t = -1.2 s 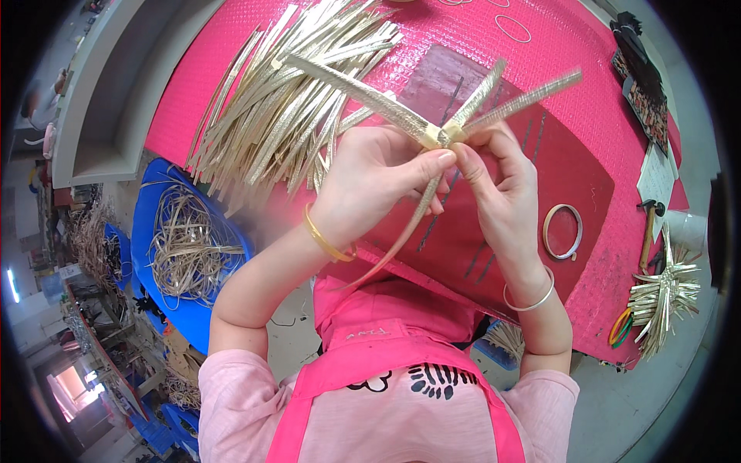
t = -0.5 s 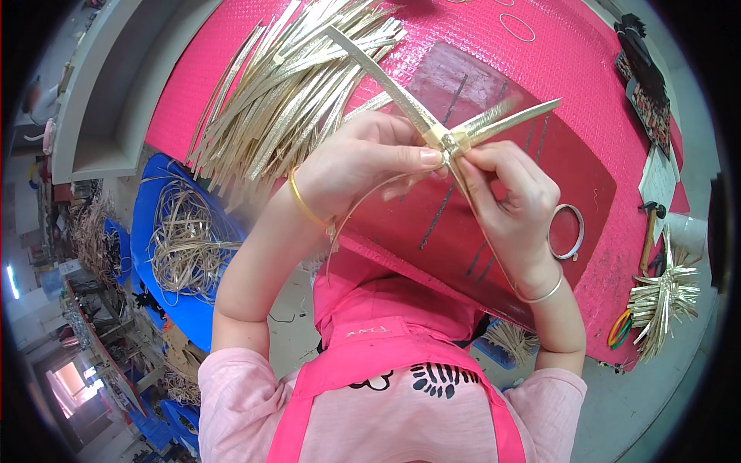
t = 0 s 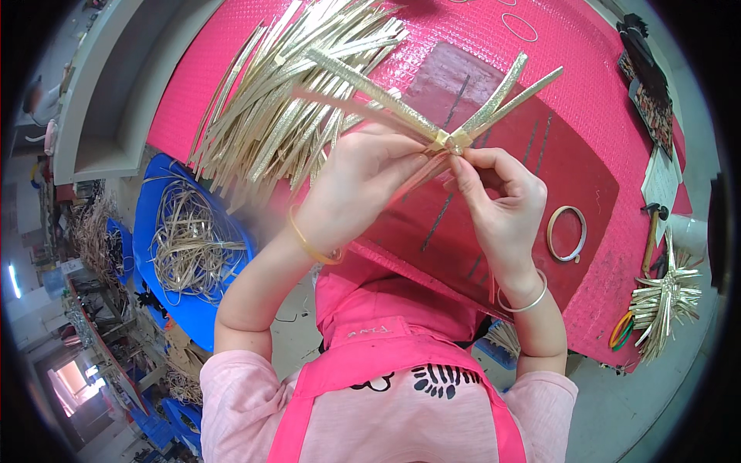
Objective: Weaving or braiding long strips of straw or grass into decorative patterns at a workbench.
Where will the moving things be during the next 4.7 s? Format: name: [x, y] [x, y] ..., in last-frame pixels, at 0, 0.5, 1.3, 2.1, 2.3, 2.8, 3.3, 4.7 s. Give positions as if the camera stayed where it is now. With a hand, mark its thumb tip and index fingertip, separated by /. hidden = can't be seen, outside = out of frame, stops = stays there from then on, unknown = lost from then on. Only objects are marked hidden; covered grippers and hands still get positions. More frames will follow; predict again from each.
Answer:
gold braided strip bundle: [449, 144] [453, 145] [452, 124] [455, 126] [447, 138] [460, 131] [461, 126] [456, 120]
left hand: [426, 158]/[434, 156] [442, 164]/[448, 151] [435, 139]/[442, 134] [441, 149]/[442, 145] [436, 157]/[441, 146] [435, 156]/[439, 141] [447, 153]/[453, 152] [439, 142]/[441, 147]
right hand: [452, 169]/[458, 158] [457, 168]/[461, 166] [449, 148]/[449, 146] [457, 168]/[449, 159] [452, 165]/[455, 156] [463, 160]/[470, 161] [460, 159]/[470, 165] [453, 154]/[463, 143]

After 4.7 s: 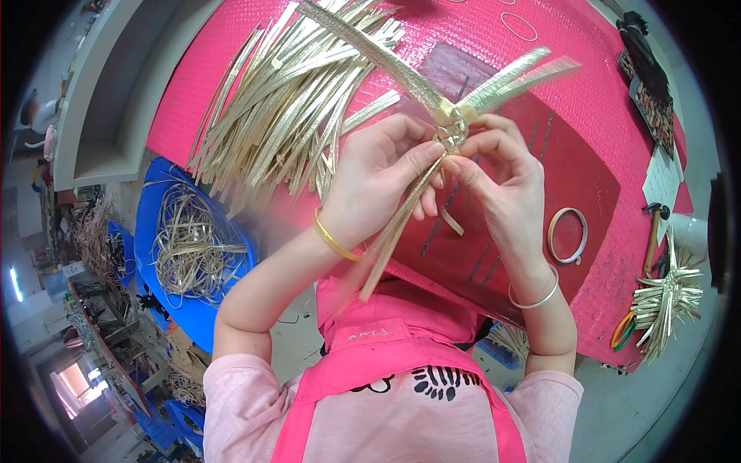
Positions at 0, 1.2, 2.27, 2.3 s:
left hand: [437, 146]/[439, 151] [447, 170]/[445, 162] [440, 168]/[440, 158] [440, 165]/[439, 157]
right hand: [452, 158]/[461, 146] [460, 186]/[458, 178] [465, 174]/[458, 170] [460, 174]/[457, 166]

